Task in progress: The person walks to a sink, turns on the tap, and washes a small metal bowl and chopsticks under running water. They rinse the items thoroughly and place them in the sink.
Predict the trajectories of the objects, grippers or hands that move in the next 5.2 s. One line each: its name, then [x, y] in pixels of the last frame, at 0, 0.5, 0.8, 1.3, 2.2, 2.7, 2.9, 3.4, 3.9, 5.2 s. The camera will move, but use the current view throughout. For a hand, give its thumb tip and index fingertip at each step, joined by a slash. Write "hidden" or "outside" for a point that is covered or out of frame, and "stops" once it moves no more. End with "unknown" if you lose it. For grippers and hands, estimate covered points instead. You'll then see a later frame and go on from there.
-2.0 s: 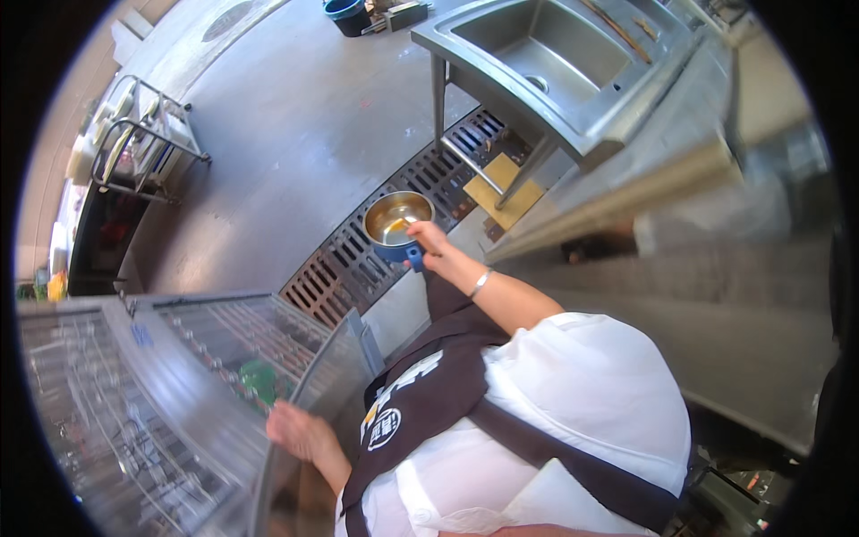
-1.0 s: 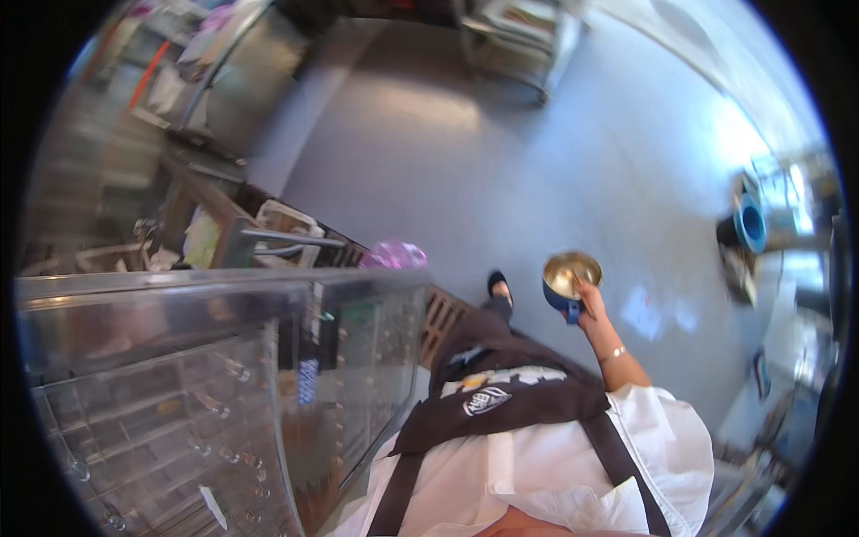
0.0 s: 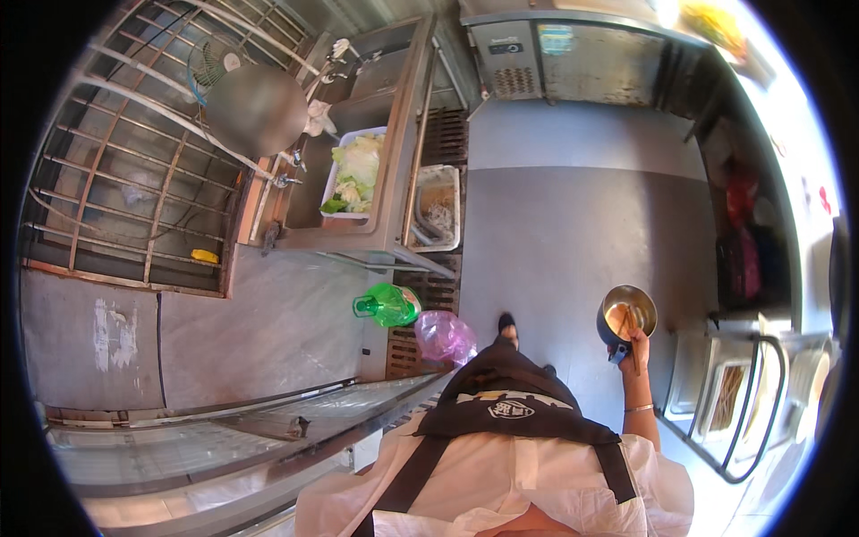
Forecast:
small blue metal bowl with handle: [627, 317] [612, 231] [603, 179] [552, 92] [578, 124] [556, 107] [539, 99] [520, 73] [556, 57] [429, 58]
pair of brown chopsticks: [632, 337] [626, 239] [621, 185] [568, 102] [595, 134] [576, 117] [555, 105] [534, 79] [568, 67] [449, 50]
white plastic basket of lettuce: [356, 173] [356, 173] [356, 173] [356, 173] [372, 177] [350, 174] [347, 166] [360, 90] [456, 1] outside
left hand: [430, 409]/[431, 416] [430, 246]/[433, 252] [405, 188]/[408, 193] [348, 210]/[351, 220] [367, 217]/[369, 216] [340, 221]/[344, 220] [336, 219]/[341, 216] [342, 135]/[343, 139] [441, 22]/[442, 21] [477, 213]/[487, 223]
right hand: [630, 330]/[621, 320] [620, 230]/[610, 227] [609, 174]/[603, 178] [560, 97]/[555, 102] [580, 122]/[577, 127] [559, 106]/[556, 112] [543, 98]/[540, 104] [526, 75]/[526, 82] [563, 61]/[561, 68] [449, 52]/[448, 66]

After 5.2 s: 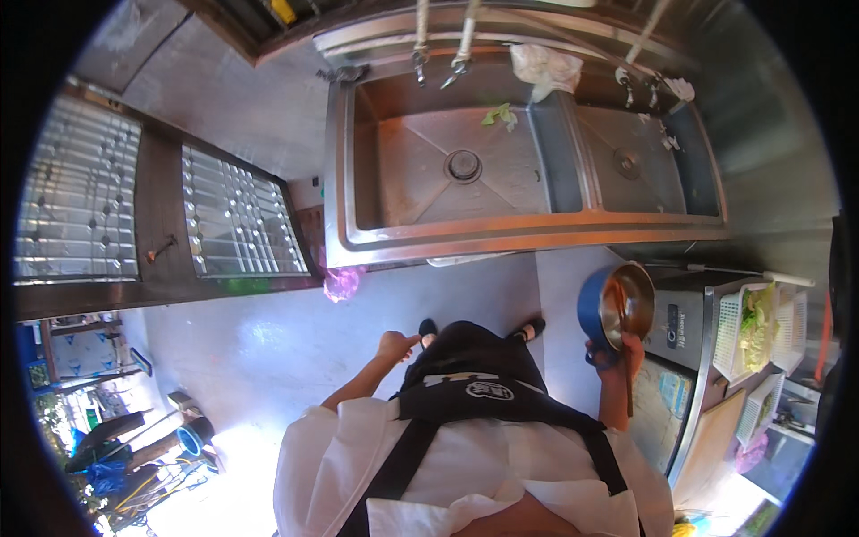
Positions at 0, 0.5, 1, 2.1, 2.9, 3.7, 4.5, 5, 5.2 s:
small blue metal bowl with handle: [616, 306] [445, 180] [413, 141] hidden hidden [404, 142] stops
pair of brown chopsticks: [624, 342] [487, 208] [433, 158] hidden hidden [404, 163] stops
left hand: [419, 337]/[409, 350] [349, 355]/[350, 368] [330, 284]/[334, 292] [333, 237]/[344, 238] [339, 225]/[347, 223] [287, 222]/[294, 221] [353, 205]/[365, 209] [368, 171]/[383, 174] [395, 117]/[411, 120]
right hand: [627, 333]/[611, 317] [476, 197]/[464, 199] [422, 153]/[423, 153] [307, 187]/[313, 181] [328, 194]/[333, 194] [267, 190]/[267, 185] [425, 67]/[425, 65] [443, 171]/[442, 168] [440, 176]/[440, 172]

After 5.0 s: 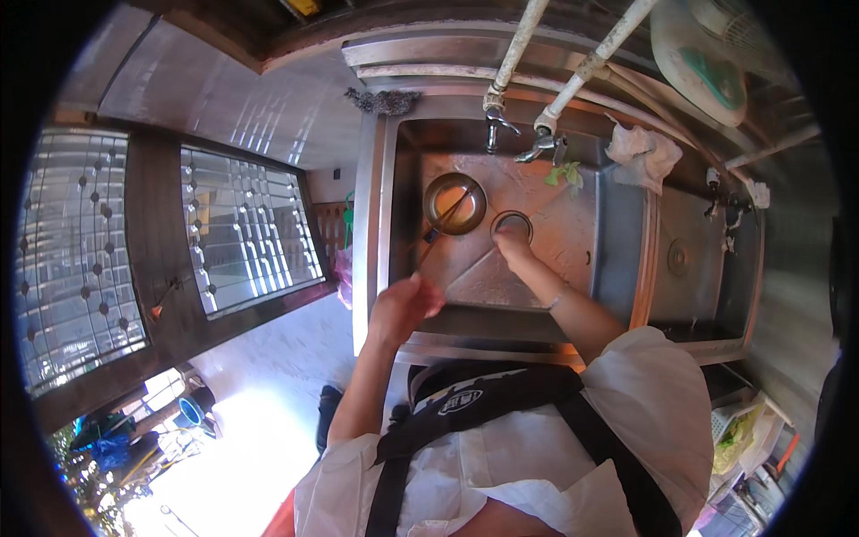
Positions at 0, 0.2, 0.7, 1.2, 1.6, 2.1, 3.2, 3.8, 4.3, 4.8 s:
small blue metal bowl with handle: [455, 204] [455, 204] [456, 204] [497, 195] [500, 189] [492, 185] [494, 189] [494, 189] [494, 193] [498, 214]
pair of brown chopsticks: [442, 223] [442, 223] [442, 223] [442, 223] [442, 223] [485, 195] [467, 207] [469, 198] [472, 195] [476, 241]
round metal drain strainer: [511, 227] [511, 227] [511, 227] [511, 227] [511, 227] [511, 227] [519, 229] [581, 292] stops
left hand: [415, 274]/[432, 278] [452, 180]/[470, 187] [458, 181]/[464, 181] [485, 152]/[494, 151] [494, 161]/[494, 158] [459, 227]/[471, 189] [447, 214]/[455, 199] [453, 208]/[460, 196] [456, 207]/[465, 196] [442, 244]/[458, 236]
right hand: [493, 238]/[493, 233] [489, 244]/[489, 238] [472, 226]/[480, 216] [503, 207]/[508, 193] [508, 209]/[515, 194] [502, 206]/[515, 192] [505, 242]/[501, 226] [470, 239]/[474, 233] [483, 218]/[477, 230] [501, 233]/[506, 246]

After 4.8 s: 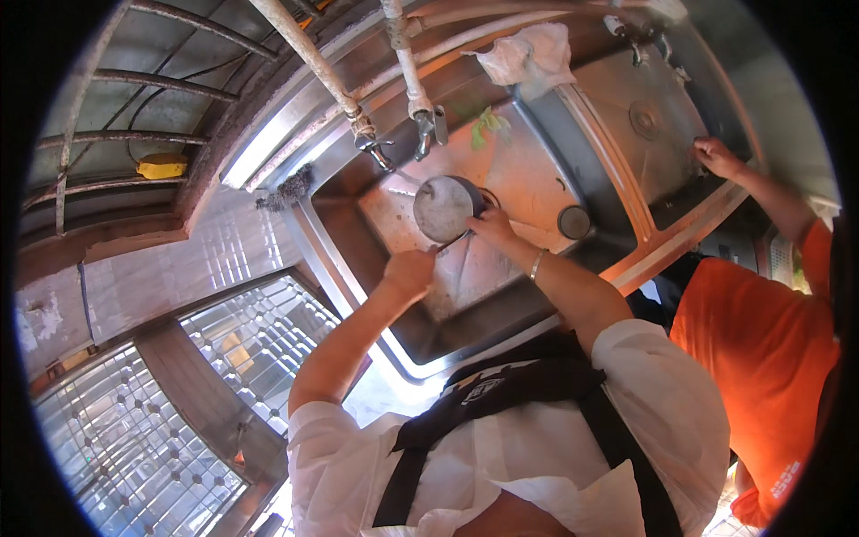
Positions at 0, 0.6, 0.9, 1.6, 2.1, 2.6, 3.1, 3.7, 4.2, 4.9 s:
small blue metal bowl with handle: [447, 209] [440, 236] [442, 231] [438, 243] stops
pair of brown chopsticks: [447, 244] [399, 248] [413, 253] [416, 248] [411, 191] [425, 216] [409, 235] [426, 226] [423, 224] [418, 180]
left hand: [419, 268]/[429, 251] [391, 269]/[393, 260] [405, 266]/[405, 262] [399, 273]/[399, 269] [413, 195]/[417, 192] [418, 222]/[427, 232] [407, 245]/[412, 252] [418, 237]/[424, 249] [400, 226]/[402, 218] [393, 236]/[392, 234]
right hand: [467, 220]/[480, 226] [462, 237]/[474, 244] [463, 236]/[474, 242] [459, 252]/[470, 254] [419, 175]/[412, 185] [420, 175]/[418, 180] [430, 179]/[422, 189] [428, 168]/[422, 179] [447, 230]/[455, 233] [416, 176]/[417, 175]

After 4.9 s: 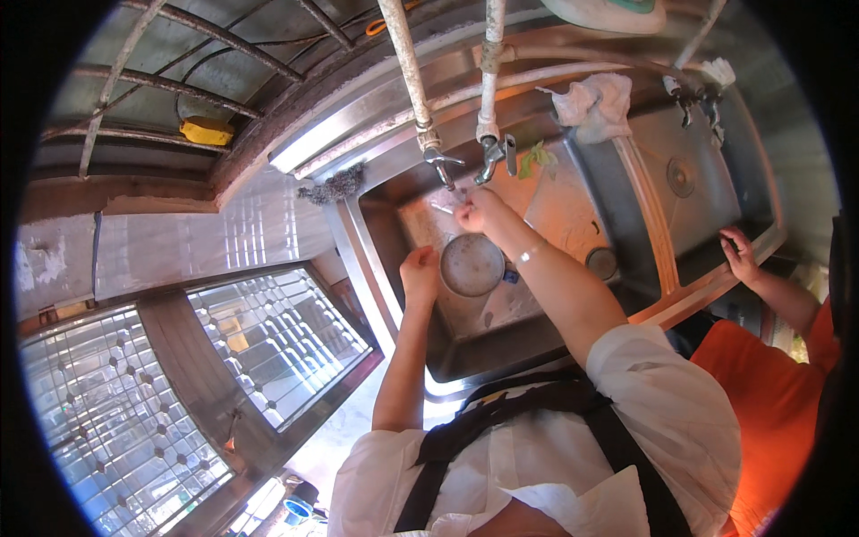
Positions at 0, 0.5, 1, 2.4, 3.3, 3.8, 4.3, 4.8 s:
pair of brown chopsticks: [462, 200] [460, 259] [473, 269] [461, 223] [463, 227] [470, 241] [515, 243] [495, 233]
left hand: [433, 251]/[431, 248] [435, 206]/[445, 210] [398, 208]/[399, 200] [439, 256]/[438, 251] [470, 256]/[470, 267] [453, 240]/[448, 239] [497, 160]/[514, 154] [525, 166]/[524, 143]
right hand: [461, 196]/[462, 195] [470, 283]/[474, 294] [495, 295]/[503, 317] [509, 208]/[511, 189] [475, 201]/[468, 206] [486, 251]/[494, 253] [508, 261]/[511, 266] [484, 229]/[488, 235]

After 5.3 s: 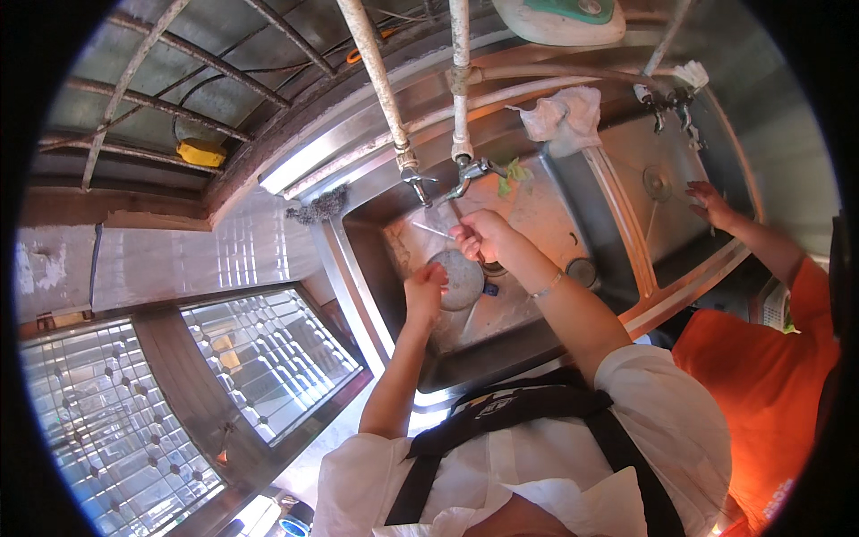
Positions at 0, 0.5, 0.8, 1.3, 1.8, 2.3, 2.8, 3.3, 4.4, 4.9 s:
pair of brown chopsticks: [463, 224] [441, 227] [449, 262] [449, 284] [442, 218] [474, 239] [530, 277] [428, 237] [446, 269] [451, 217]
left hand: [441, 268]/[442, 266] [440, 233]/[451, 238] [433, 227]/[440, 230] [401, 232]/[402, 230] [424, 276]/[425, 273] [473, 260]/[475, 238] [434, 305]/[429, 283] [404, 264]/[403, 268] [419, 278]/[411, 278] [427, 280]/[415, 260]
right hand: [458, 225]/[460, 228] [452, 240]/[451, 247] [458, 281]/[454, 290] [474, 317]/[480, 333] [450, 221]/[449, 227] [493, 256]/[493, 250] [573, 290]/[569, 282] [465, 224]/[470, 213] [475, 272]/[479, 267] [448, 230]/[446, 232]

